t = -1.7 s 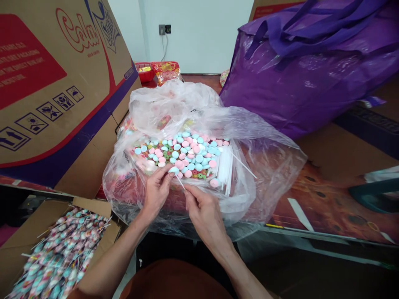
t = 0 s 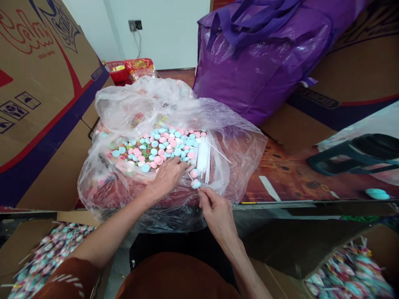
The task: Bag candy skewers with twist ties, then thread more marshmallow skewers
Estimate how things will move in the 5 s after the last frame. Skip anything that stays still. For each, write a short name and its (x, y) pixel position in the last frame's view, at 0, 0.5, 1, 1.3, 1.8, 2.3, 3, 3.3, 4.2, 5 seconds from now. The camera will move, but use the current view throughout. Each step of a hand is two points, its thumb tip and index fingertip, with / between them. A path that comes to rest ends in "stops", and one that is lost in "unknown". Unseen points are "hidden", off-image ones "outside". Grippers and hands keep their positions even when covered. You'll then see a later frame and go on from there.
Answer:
white skewer stick: (198, 188) (195, 186) (183, 181) (178, 182) (174, 185) (185, 181) (185, 186) (187, 186) (180, 186) (180, 182)
blue and pink marshmallow: (196, 184) (192, 182) (181, 176) (175, 178) (172, 181) (184, 178) (185, 183) (186, 183) (179, 185) (179, 180)
pink and blue marshmallow: hidden hidden hidden hidden hidden hidden hidden hidden (168, 169) (176, 173)
left hand: (185, 169)/(186, 170) (180, 163)/(179, 163) (178, 168)/(177, 164) (168, 164)/(170, 162) (170, 172)/(168, 163) (164, 160)/(168, 159) (170, 169)/(174, 167) (172, 171)/(175, 166) (170, 168)/(170, 164) (174, 176)/(179, 168)
right hand: (201, 191)/(195, 196) (197, 190)/(191, 193) (186, 185)/(179, 189) (182, 186)/(175, 189) (178, 187)/(174, 195) (185, 184)/(184, 194) (187, 188)/(186, 198) (188, 188)/(187, 199) (182, 190)/(181, 201) (181, 185)/(179, 194)

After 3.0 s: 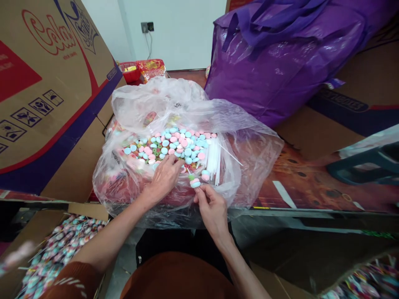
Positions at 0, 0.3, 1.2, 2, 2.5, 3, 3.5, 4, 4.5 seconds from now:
white skewer stick: (196, 186) (198, 187) (190, 185) (190, 182) (208, 186) (203, 187) (194, 184) (189, 184) (187, 185)
blue and pink marshmallow: (195, 183) (196, 183) (190, 185) (190, 180) (209, 185) (203, 186) (195, 183) (189, 184) (187, 185)
pink and blue marshmallow: hidden hidden (179, 168) (187, 173) (205, 176) (199, 177) (188, 175) (182, 175) (180, 177)
left hand: (180, 168)/(184, 167) (182, 170)/(185, 166) (181, 168)/(181, 163) (185, 175)/(190, 167) (185, 167)/(186, 167) (185, 168)/(186, 170) (187, 167)/(184, 166) (178, 161)/(178, 159) (182, 168)/(180, 164)
right hand: (198, 188)/(196, 199) (199, 189)/(197, 199) (193, 190)/(191, 201) (192, 185)/(189, 194) (212, 194)/(206, 196) (207, 195)/(201, 196) (200, 192)/(193, 190) (195, 192)/(188, 193) (193, 193)/(189, 199)

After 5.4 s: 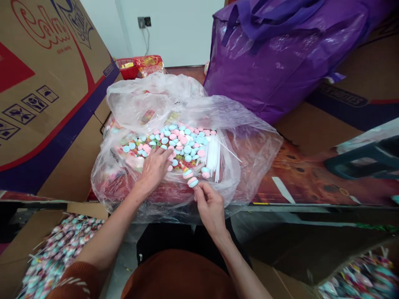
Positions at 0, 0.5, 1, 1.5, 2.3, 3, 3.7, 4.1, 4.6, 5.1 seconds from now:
white skewer stick: (193, 183) (191, 183) (190, 184) (185, 182) (187, 181) (314, 174) (312, 184) stops
white skewer stick: hidden hidden hidden hidden hidden hidden hidden (229, 148) (207, 175) (195, 174)
blue and pink marshmallow: (193, 182) (191, 183) (190, 184) (186, 181) (187, 180) (313, 172) (306, 171) stops
pink and blue marshmallow: (188, 174) (185, 174) (183, 175) (181, 173) (183, 172) (308, 163) (301, 163) stops
pink marshmallow: hidden (173, 158) (173, 159) (177, 162) (178, 163) (304, 155) (298, 156) stops
left hand: (169, 159)/(173, 153) (173, 159)/(174, 152) (175, 161)/(175, 154) (175, 165)/(180, 158) (176, 166)/(176, 158) (163, 159)/(163, 155) (185, 159)/(190, 157) (181, 156)/(185, 149) (189, 157)/(194, 151) (187, 165)/(185, 159)
right hand: (196, 186)/(195, 195) (193, 187)/(191, 196) (193, 189)/(191, 197) (189, 185)/(188, 196) (189, 185)/(187, 194) (312, 178)/(307, 179) (226, 148)/(223, 146) (231, 157)/(224, 158) (215, 180)/(207, 180) (205, 186)/(196, 181)

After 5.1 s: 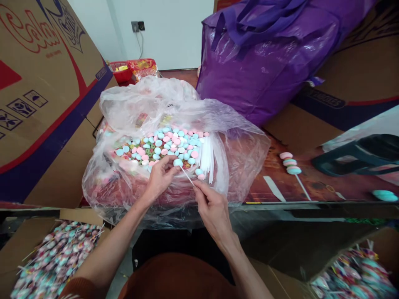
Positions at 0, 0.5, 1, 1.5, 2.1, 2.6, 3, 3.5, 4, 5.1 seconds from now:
white skewer stick: (188, 176) (186, 182) (194, 183) (201, 186) (203, 187) (200, 187) (195, 184) (190, 188) (190, 185) (186, 187)
blue marshmallow: (178, 163) (178, 170) (192, 180) (199, 183) (201, 185) (198, 185) (194, 183) (189, 187) (189, 184) (185, 186)
red gummy ring: hidden hidden hidden hidden hidden (187, 167) (184, 169) (184, 181) (186, 179) (181, 181)
left hand: (180, 168)/(179, 161) (175, 173)/(180, 167) (181, 172)/(189, 168) (185, 165)/(189, 168) (185, 170)/(190, 170) (187, 166)/(186, 162) (188, 168)/(186, 165) (187, 177)/(180, 169) (168, 163)/(172, 163) (161, 164)/(167, 159)
right hand: (197, 187)/(189, 183) (194, 190)/(184, 188) (197, 186)/(190, 190) (205, 189)/(198, 193) (208, 192)/(200, 195) (205, 193)/(197, 195) (201, 191)/(193, 192) (196, 193)/(191, 197) (192, 189)/(189, 196) (189, 191)/(185, 198)

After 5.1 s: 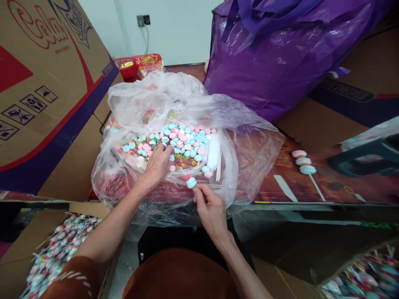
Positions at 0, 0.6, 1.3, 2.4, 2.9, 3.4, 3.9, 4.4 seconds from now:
white skewer stick: (193, 184) (191, 184) (189, 184) (207, 180) (204, 183) (205, 183) (203, 184) (198, 184)
blue marshmallow: (191, 183) (190, 182) (188, 183) (207, 179) (203, 181) (204, 182) (203, 182) (198, 182)
pink and blue marshmallow: hidden (175, 164) (175, 165) (202, 170) (198, 172) (199, 173) (197, 173) (192, 173)
red gummy ring: (188, 178) (186, 177) (184, 178) (204, 175) (200, 177) (201, 178) (200, 178) (195, 178)
left hand: (167, 161)/(173, 155) (182, 171)/(178, 161) (178, 167)/(177, 161) (187, 166)/(190, 166) (180, 161)/(185, 162) (185, 166)/(186, 167) (182, 168)/(186, 167) (183, 164)/(182, 157)
right hand: (196, 188)/(192, 195) (195, 188)/(191, 194) (193, 188)/(188, 195) (209, 183)/(208, 194) (207, 187)/(205, 197) (207, 187)/(205, 198) (206, 188)/(204, 198) (202, 189)/(198, 195)

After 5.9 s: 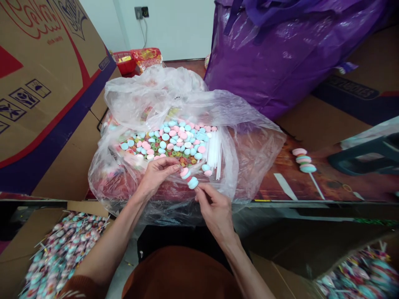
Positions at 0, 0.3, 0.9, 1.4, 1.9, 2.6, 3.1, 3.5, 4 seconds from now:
white skewer stick: (194, 184) (190, 185) (197, 179) (195, 179) (193, 179) (195, 180) (193, 180) (191, 179) (185, 176)
blue marshmallow: (193, 183) (190, 184) (196, 178) (194, 178) (193, 178) (194, 179) (193, 180) (190, 178) (185, 175)
red gummy ring: (189, 179) (187, 181) (194, 174) (192, 174) (190, 174) (191, 175) (190, 176) (188, 174) (183, 172)
left hand: (181, 167)/(179, 163) (185, 173)/(182, 171) (170, 146)/(173, 145) (174, 140)/(179, 141) (171, 142)/(178, 141) (184, 162)/(179, 154) (180, 164)/(181, 154) (178, 165)/(183, 158) (177, 164)/(184, 158)
right hand: (199, 188)/(193, 193) (196, 188)/(193, 196) (198, 183)/(197, 193) (197, 183)/(195, 192) (196, 184)/(194, 192) (197, 184)/(194, 193) (196, 185)/(193, 194) (193, 183)/(192, 194) (187, 179)/(186, 190)

